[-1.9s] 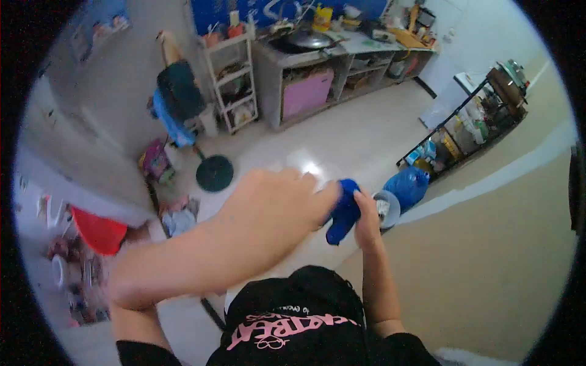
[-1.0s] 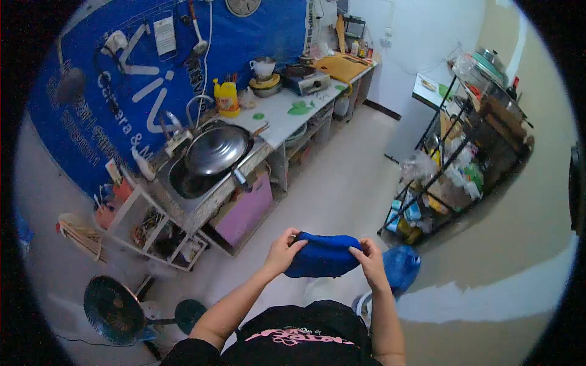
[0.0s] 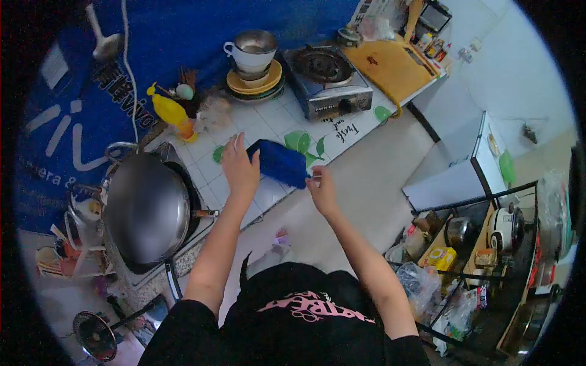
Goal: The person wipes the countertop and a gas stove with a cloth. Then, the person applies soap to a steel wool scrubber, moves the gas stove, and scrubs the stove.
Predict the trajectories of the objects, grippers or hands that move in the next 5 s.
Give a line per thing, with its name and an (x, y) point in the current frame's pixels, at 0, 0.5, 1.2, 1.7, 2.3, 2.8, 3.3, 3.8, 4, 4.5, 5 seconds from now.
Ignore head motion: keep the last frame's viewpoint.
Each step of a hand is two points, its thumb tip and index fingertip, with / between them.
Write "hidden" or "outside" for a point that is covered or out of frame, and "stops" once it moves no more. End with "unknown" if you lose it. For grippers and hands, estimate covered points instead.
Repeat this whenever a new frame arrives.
blue cloth: (279, 164) (275, 150) (275, 131) (345, 130) (346, 130) (363, 98) (368, 96) (368, 79) (354, 75) (354, 81) (342, 93)
left hand: (255, 149)/(242, 136) (286, 175)/(276, 157) (293, 155)/(281, 139) (343, 155)/(341, 135) (345, 158)/(338, 142) (381, 128)/(374, 112) (363, 106)/(359, 96) (331, 103)/(319, 91) (332, 106)/(314, 93) (328, 107)/(313, 93) (325, 116)/(315, 94)
right hand: (302, 184)/(309, 174) (290, 161)/(283, 145) (293, 144)/(285, 127) (359, 138)/(358, 122) (356, 140)/(347, 126) (365, 102)/(360, 88) (362, 104)/(354, 97) (375, 78)/(372, 78) (358, 81)/(355, 74) (360, 90)/(356, 82) (353, 101)/(344, 91)

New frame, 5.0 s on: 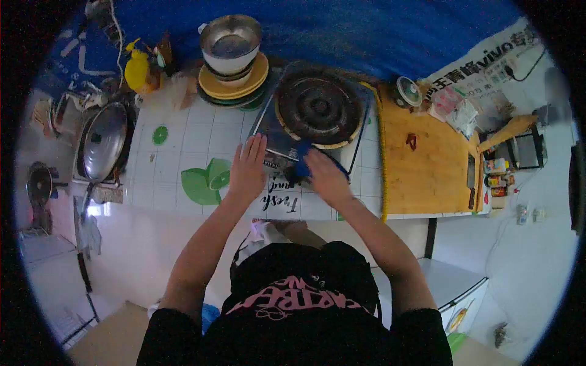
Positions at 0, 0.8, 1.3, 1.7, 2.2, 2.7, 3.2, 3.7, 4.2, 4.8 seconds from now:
blue cloth: (308, 158) (338, 157) (338, 157) (335, 165) (287, 145) (259, 135) (261, 174) (257, 135) (326, 185) (336, 187)
left hand: (259, 171)/(262, 139) (262, 170)/(263, 137) (260, 170)/(264, 138) (256, 170)/(261, 137) (248, 166)/(249, 133) (222, 209)/(218, 189) (215, 200)/(210, 182) (236, 137)/(234, 120) (276, 137)/(267, 115) (275, 139)/(268, 115)
right hand: (315, 177)/(309, 158) (344, 178)/(339, 159) (328, 174)/(321, 156) (335, 188)/(328, 167) (260, 162)/(252, 139) (245, 154)/(238, 132) (265, 190)/(247, 181) (267, 159)/(255, 144) (325, 202)/(310, 190) (324, 202)/(309, 191)

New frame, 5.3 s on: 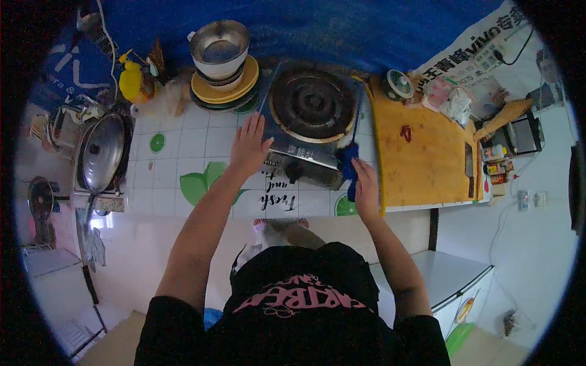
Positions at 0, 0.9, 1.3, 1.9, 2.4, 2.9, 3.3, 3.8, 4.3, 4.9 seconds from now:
blue cloth: (351, 167) (263, 201) (315, 170) (334, 146) (338, 148) (357, 158) (348, 150) (345, 158) (341, 141) (325, 167)
single-burner gas stove: (309, 116) (270, 140) (268, 140) (272, 139) (274, 142) stops
left hand: (270, 138)/(261, 117) (233, 167)/(219, 146) (242, 183)/(221, 163) (241, 183)/(224, 170) stops
right hand: (359, 179)/(354, 160) (274, 221)/(260, 206) (326, 186)/(318, 172) (334, 156)/(334, 145) (339, 158)/(338, 148) (353, 157)/(353, 151) (345, 149)/(348, 140) (341, 156)/(344, 149) (335, 143)/(339, 134) (329, 181)/(322, 167)

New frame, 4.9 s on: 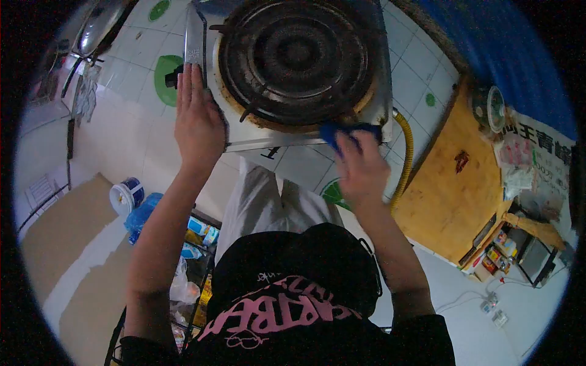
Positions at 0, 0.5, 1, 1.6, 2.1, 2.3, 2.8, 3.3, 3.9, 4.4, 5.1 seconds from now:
blue cloth: (346, 135) (327, 136) (412, 144) (419, 151) (415, 150) (381, 144) (379, 134) (390, 135) (390, 111) (389, 107) (214, 179)
single-burner gas stove: (290, 62) (289, 61) (292, 62) (295, 66) (298, 68) (295, 68) (293, 68) (295, 66) (293, 64) (291, 62) (271, 62)
right hand: (338, 156)/(341, 134) (326, 154)/(321, 135) (421, 139)/(433, 132) (416, 153)/(428, 145) (415, 141)/(423, 138) (383, 149)/(396, 146) (371, 137)/(386, 124) (382, 115)/(397, 105) (385, 97)/(399, 88) (382, 91)/(396, 83) (241, 142)/(211, 102)

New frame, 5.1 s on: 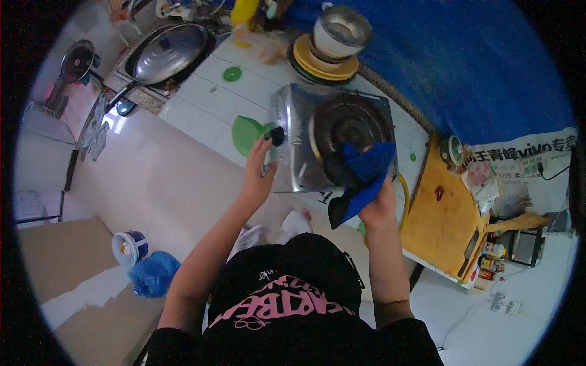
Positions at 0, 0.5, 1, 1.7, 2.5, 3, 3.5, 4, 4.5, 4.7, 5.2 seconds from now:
blue cloth: (361, 179) (238, 140) (219, 102) (144, 57) (141, 61) (178, 50) (216, 67) (219, 85) stops
steel wool scrubber: hidden hidden hidden hidden hidden hidden (127, 43) (207, 28) (232, 3) (238, 3) (237, 1)
left hand: (275, 164)/(269, 140) (167, 183)/(167, 174) (136, 120)/(139, 116) (139, 52)/(147, 52) (159, 52)/(166, 42) (156, 55)/(160, 50) (121, 36)/(131, 36) (201, 17)/(210, 21) outside outside outside
right hand: (382, 161)/(363, 149) (250, 111)/(245, 110) (213, 93)/(219, 88) (150, 48)/(156, 46) (141, 55)/(150, 52) (176, 43)/(188, 43) (212, 76)/(222, 63) outside outside stops

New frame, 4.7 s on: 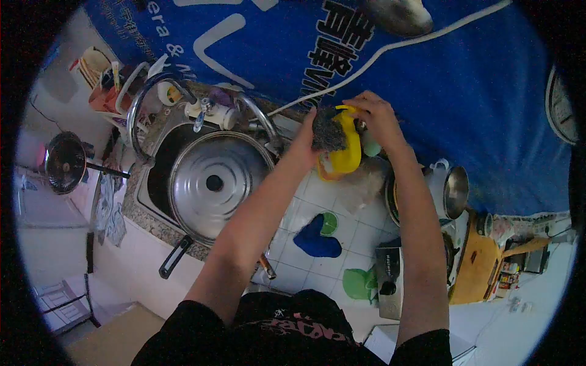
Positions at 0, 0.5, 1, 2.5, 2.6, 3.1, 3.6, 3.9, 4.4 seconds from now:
single-burner gas stove: (403, 271) (403, 271) (403, 271) (403, 271) (426, 268) (414, 259) (400, 264) (387, 263) (381, 255)
steel wool scrubber: (328, 131) (329, 130) (326, 134) (434, 323) (447, 315) (453, 292) (435, 304) (414, 309) (414, 308)
left hand: (314, 107)/(331, 112) (321, 104)/(334, 110) (312, 114)/(325, 116) (435, 317)/(437, 312) (440, 312)/(442, 305) (417, 300)/(420, 293) (395, 305)/(399, 296) (374, 303)/(379, 293) (339, 298)/(327, 289)
right hand: (356, 113)/(346, 101) (357, 114)/(345, 102) (354, 110)/(344, 98) (441, 315)/(440, 307) (451, 308)/(450, 302) (456, 283)/(456, 278) (439, 297)/(440, 291) (423, 302)/(426, 296) (423, 299)/(425, 295)

